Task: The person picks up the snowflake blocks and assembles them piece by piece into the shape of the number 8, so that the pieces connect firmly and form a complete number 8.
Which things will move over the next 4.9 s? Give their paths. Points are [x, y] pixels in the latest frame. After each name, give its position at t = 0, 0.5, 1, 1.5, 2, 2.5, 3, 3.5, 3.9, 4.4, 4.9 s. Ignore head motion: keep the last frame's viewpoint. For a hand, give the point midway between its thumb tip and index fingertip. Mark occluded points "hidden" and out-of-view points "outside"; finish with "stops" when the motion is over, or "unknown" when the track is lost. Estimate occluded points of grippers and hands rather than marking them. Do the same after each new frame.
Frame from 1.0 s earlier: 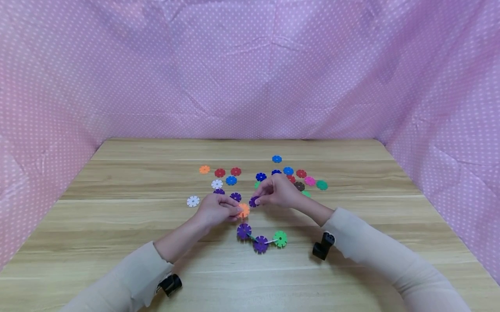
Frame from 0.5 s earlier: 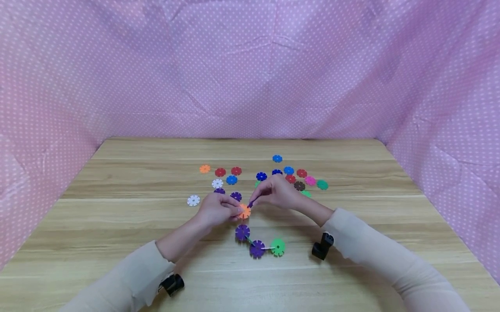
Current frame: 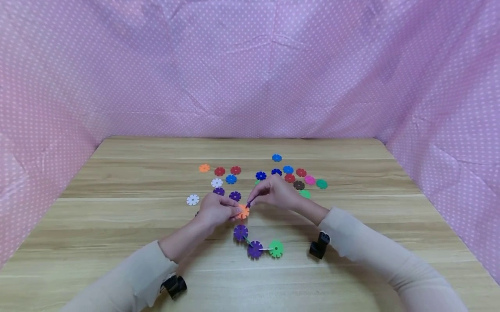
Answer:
multicolored snowflake block chain: [241, 233] [248, 230] [259, 233] [259, 237] [258, 235] [256, 234] stops
coral pink snowflake block: hidden hidden hidden hidden [290, 196] [290, 194] [290, 195] [288, 197] [278, 198] [259, 195] [256, 198]
right hand: [247, 205] [247, 202] [249, 205] [246, 208] [271, 189] [288, 197] [286, 199] [284, 200] [274, 195] [255, 192] [250, 195]

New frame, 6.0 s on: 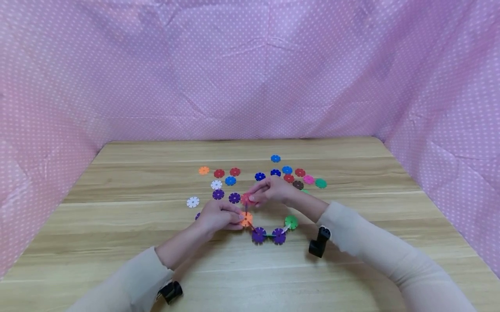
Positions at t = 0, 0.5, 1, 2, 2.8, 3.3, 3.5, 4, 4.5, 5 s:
multicolored snowflake block chain: [259, 235] [266, 242] [265, 243] [252, 243] [248, 243] [248, 243] [249, 243] [250, 245] [256, 245] [274, 239]
purple snowflake block: [246, 210] [248, 218] [247, 221] [234, 221] [232, 221] [231, 220] [232, 220] [233, 221] [238, 222] [249, 225]
coral pink snowflake block: [248, 200] [247, 209] [246, 211] [233, 211] [231, 210] [231, 210] [232, 210] [233, 211] [237, 212] [243, 217]
purple snowflake block: [234, 198] [234, 198] [234, 198] [234, 198] [234, 198] [238, 201] [239, 201] [238, 202] [241, 203] [246, 208]
left hand: [240, 219] [239, 218] [240, 212] [229, 211] [226, 210] [226, 211] [227, 210] [229, 210] [233, 212] [238, 218]
right hand: [247, 199] [247, 207] [246, 208] [233, 194] [233, 200] [238, 202] [239, 202] [237, 203] [239, 204] [243, 208]

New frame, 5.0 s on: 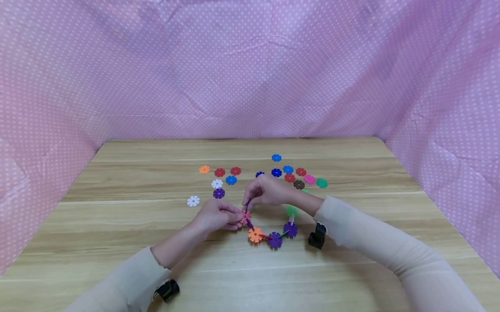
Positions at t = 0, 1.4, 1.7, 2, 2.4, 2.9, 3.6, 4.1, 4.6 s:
multicolored snowflake block chain: [275, 239] [270, 241] [268, 241] [268, 241] [268, 242] [268, 242] [270, 242] [266, 244] [260, 247]
light green snowflake block: [305, 193] [305, 193] [304, 194] [305, 195] [305, 196] [294, 197] [252, 197] stops
right hand: [244, 208] [302, 194] [304, 197] [306, 199] [306, 200] [293, 199] [250, 195] [244, 198] [246, 199]

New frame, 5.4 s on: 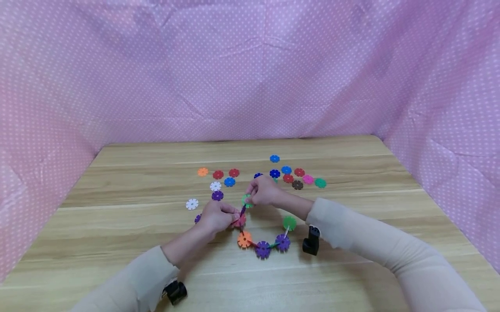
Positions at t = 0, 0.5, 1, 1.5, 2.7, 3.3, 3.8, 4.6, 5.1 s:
multicolored snowflake block chain: [263, 250] [258, 253] [254, 252] [253, 250] [256, 253] [272, 241] [281, 240] [276, 248] [276, 247]
purple snowflake block: [241, 231] [238, 229] [235, 227] [235, 226] [238, 228] [248, 225] [254, 235] [248, 239] [248, 239]
coral pink snowflake block: [239, 221] [237, 221] [234, 218] [234, 217] [238, 220] [244, 216] [246, 228] [241, 231] [241, 231]
left hand: [236, 219] [235, 218] [232, 214] [233, 214] [236, 216] [238, 215] [239, 225] [239, 207] [238, 209]

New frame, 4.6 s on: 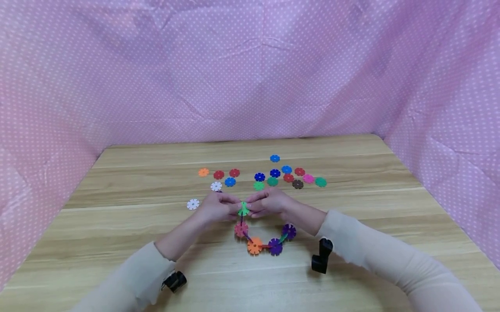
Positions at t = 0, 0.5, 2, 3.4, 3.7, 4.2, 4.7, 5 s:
multicolored snowflake block chain: [275, 247] [275, 246] [274, 245] [274, 246] [274, 246] [271, 247] [280, 246] [287, 242]
purple snowflake block: [248, 237] [248, 237] [246, 237] [246, 238] [246, 238] [243, 237] [252, 238] [259, 239]
coral pink snowflake block: [241, 230] [241, 230] [240, 229] [240, 230] [240, 230] [237, 228] [244, 232] [250, 233]
brown snowflake block: [298, 184] [298, 184] [297, 183] [256, 199] [251, 200] [248, 200] [249, 203] [251, 204]
right hand: [243, 207] [243, 207] [296, 184] [257, 202] [251, 203] [247, 202] [248, 204] [250, 205]

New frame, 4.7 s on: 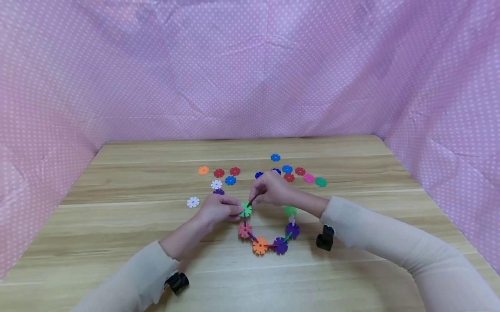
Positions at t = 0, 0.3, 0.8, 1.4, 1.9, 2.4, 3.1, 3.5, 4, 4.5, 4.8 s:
teal green snowflake block: hidden hidden hidden hidden [321, 182] [320, 181] [307, 186] [292, 190] [272, 194] [258, 197] [257, 196]
right hand: [249, 203] [252, 204] [251, 206] [270, 178] [309, 176] [320, 183] [306, 184] [290, 189] [269, 193] [255, 195] [254, 194]

